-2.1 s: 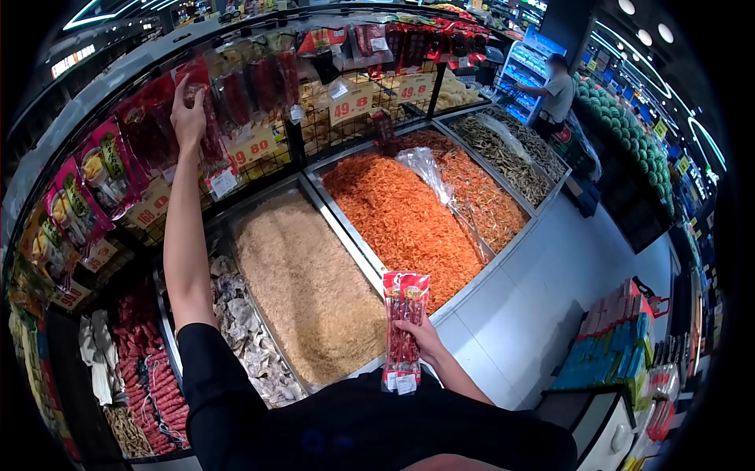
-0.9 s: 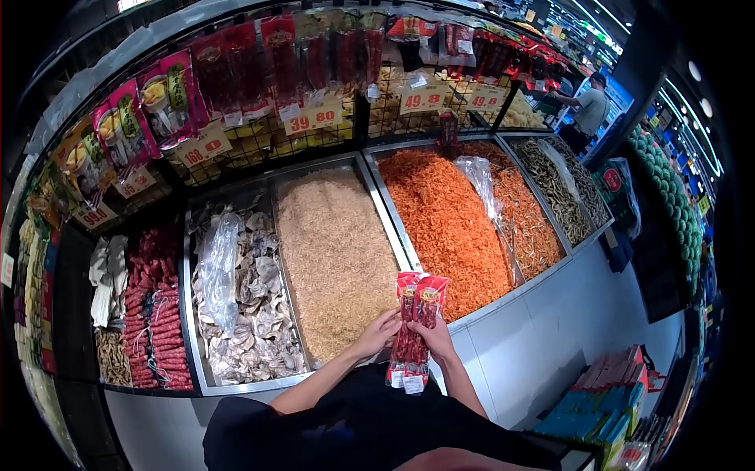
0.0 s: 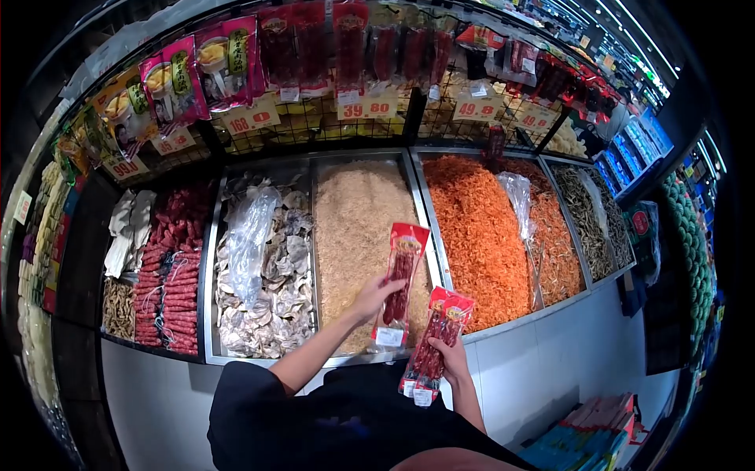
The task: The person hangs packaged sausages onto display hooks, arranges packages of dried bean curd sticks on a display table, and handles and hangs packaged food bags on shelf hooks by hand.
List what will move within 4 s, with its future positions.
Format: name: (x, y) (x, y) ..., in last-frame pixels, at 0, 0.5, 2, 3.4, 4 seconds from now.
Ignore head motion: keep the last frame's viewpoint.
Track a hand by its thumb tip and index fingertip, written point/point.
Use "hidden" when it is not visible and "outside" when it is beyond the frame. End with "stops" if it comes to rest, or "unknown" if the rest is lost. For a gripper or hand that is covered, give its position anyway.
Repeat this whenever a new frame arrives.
red packet of sausages: (399, 286) (310, 88) (309, 75) (310, 50) (310, 50)
red packet of sausages: (425, 339) (430, 338) (435, 331) (440, 329) (394, 297)
left hand: (402, 283)/(407, 277) (308, 65)/(296, 34) (310, 47)/(296, 16) (345, 99)/(341, 78) (398, 293)/(400, 292)

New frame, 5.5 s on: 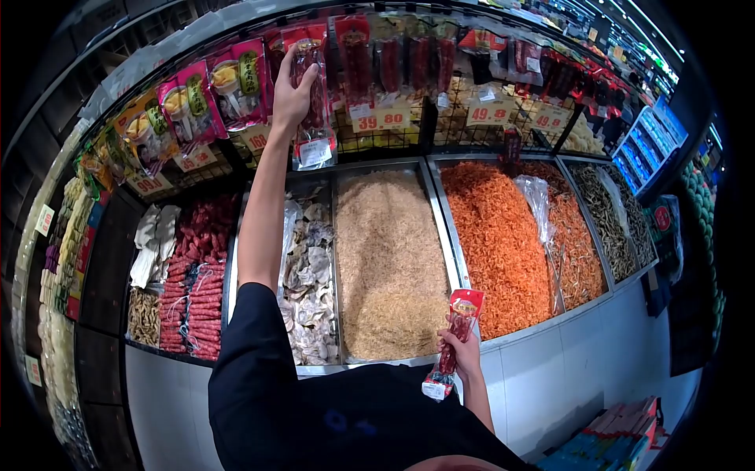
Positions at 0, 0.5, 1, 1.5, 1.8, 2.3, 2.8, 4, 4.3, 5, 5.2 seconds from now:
red packet of sausages: (310, 100) (312, 92) (320, 68) (315, 64) stops
red packet of sausages: (453, 343) (452, 344) (453, 343) (450, 335) (445, 345) (444, 347) (451, 314) (437, 387) (447, 344) (374, 190) (344, 108)
left hand: (317, 66)/(299, 47) (318, 60)/(303, 45) (325, 69)/(304, 50) (291, 374)/(329, 390) (229, 456)/(256, 464) (248, 463)/(304, 452) outside (410, 372)/(431, 360) (448, 314)/(449, 294) (373, 166)/(372, 143) (344, 74)/(339, 56)
right hand: (445, 334)/(448, 320) (445, 335)/(449, 321) (444, 335)/(448, 320) (433, 333)/(435, 320) (427, 335)/(429, 322) (431, 337)/(431, 324) (432, 339)/(434, 325) (434, 342)/(435, 329) (446, 329)/(451, 317) (454, 330)/(462, 306) (452, 331)/(459, 310)

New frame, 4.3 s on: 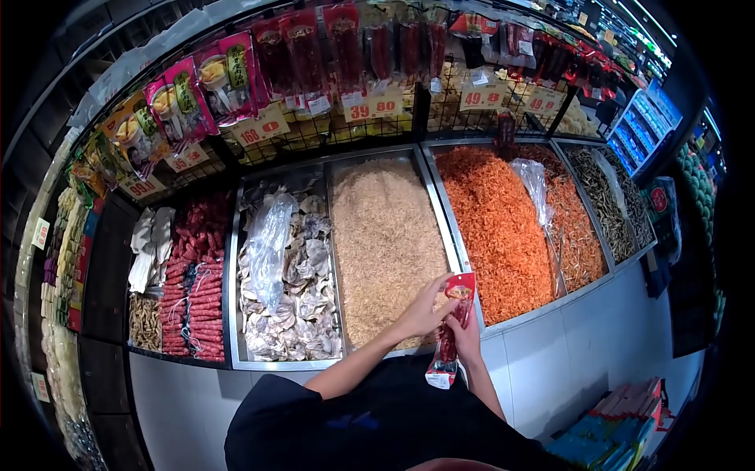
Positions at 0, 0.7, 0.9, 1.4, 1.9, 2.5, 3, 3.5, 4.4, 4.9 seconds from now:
red packet of sausages: (451, 331) (369, 179) (335, 98) (348, 82) (345, 69) (337, 60) (337, 60) (337, 60) hidden hidden
left hand: (452, 300)/(451, 280) (369, 152)/(367, 130) (335, 61)/(329, 43) (354, 45)/(342, 21) (350, 36)/(336, 18) (401, 257)/(405, 251) (425, 316)/(426, 319) (465, 316)/(463, 325) (487, 381)/(484, 383) (565, 332)/(561, 336)
right hand: (450, 316)/(454, 304) (458, 316)/(465, 292) (457, 318)/(462, 296) (455, 321)/(459, 299) (452, 323)/(455, 302) (463, 339)/(457, 334) (472, 393)/(475, 398) (483, 396)/(480, 404) (564, 407)/(557, 409) (607, 385)/(602, 387)

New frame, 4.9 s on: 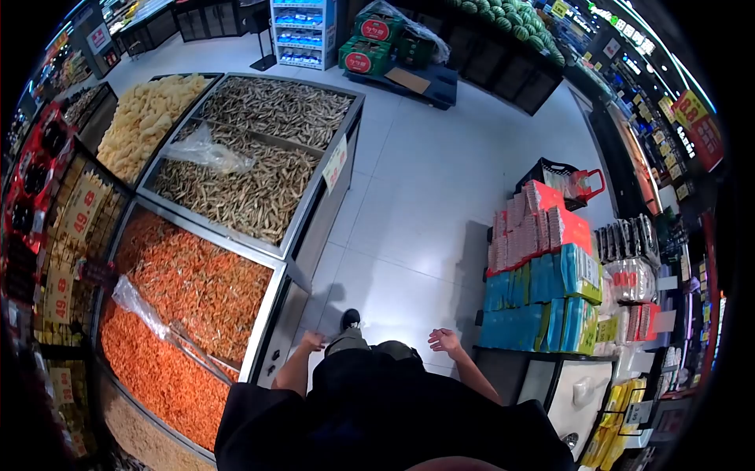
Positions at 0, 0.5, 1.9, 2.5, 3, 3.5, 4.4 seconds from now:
left hand: (322, 336)/(326, 337) (360, 231)/(363, 233) (372, 145)/(375, 150) (360, 103)/(364, 107) (257, 76)/(259, 77) (244, 80)/(246, 81) (159, 71)/(161, 73)
right hand: (435, 332)/(430, 337) (455, 288)/(450, 294) (422, 91)/(422, 94) (325, 50)/(325, 54) (305, 47)/(306, 49) (269, 48)/(271, 49) (205, 65)/(207, 67)

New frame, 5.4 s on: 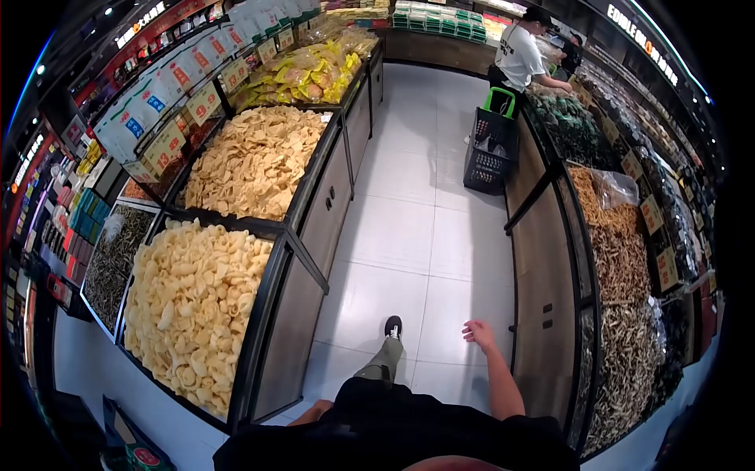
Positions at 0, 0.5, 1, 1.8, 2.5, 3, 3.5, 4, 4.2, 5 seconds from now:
clear bag of dried bean curd sticks: hidden hidden hidden hidden (329, 24) (329, 24) (329, 24) (329, 24) (327, 23) (349, 3)
left hand: (333, 414)/(332, 411) (394, 230)/(396, 234) (412, 203)/(410, 207) (402, 99)/(404, 101) (400, 92)/(400, 94) (395, 80)/(394, 85) (392, 72)/(393, 75) (408, 75)/(408, 77) (414, 73)/(415, 75) (399, 63)/(399, 64)
right hand: (471, 325)/(465, 326) (470, 343)/(468, 345) (487, 199)/(485, 202) (470, 148)/(469, 151) (428, 69)/(427, 71) (381, 33)/(380, 34) (355, 19)/(353, 20) (334, 20)/(329, 18) (332, 22)/(327, 20) outside

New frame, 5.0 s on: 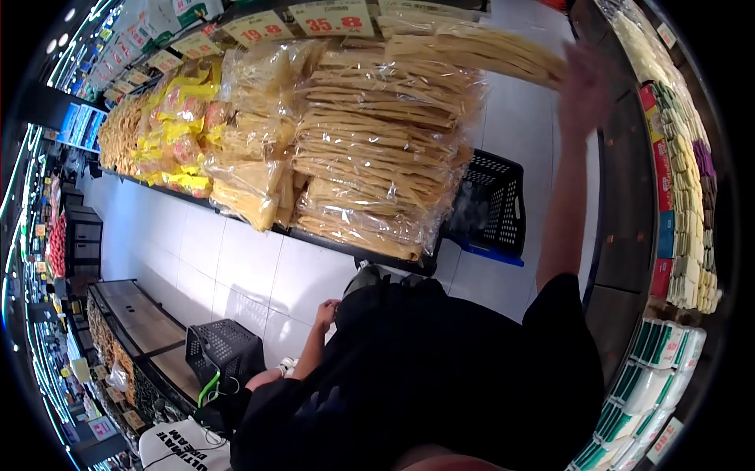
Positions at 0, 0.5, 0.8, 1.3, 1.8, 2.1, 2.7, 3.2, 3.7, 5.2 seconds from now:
clear bag of dried bean curd sticks: (472, 49) (363, 217) (349, 204) (344, 210) (348, 222) (348, 225) (353, 228) (359, 210) (359, 198) (358, 203)
left hand: (336, 302)/(341, 302) (334, 250)/(344, 241) (305, 217)/(329, 211) (310, 211)/(331, 208) (326, 228)/(340, 226) (334, 230)/(342, 230) (332, 235)/(341, 235) (333, 210)/(343, 209) (338, 195)/(348, 195) (340, 207)/(340, 217)
right hand: (564, 54)/(571, 51) (464, 206)/(467, 202) (414, 210)/(421, 206) (402, 211)/(411, 190) (397, 218)/(405, 195) (388, 219)/(394, 200) (376, 254)/(374, 227) (384, 214)/(383, 199) (389, 194)/(389, 185) (372, 157)/(375, 122)

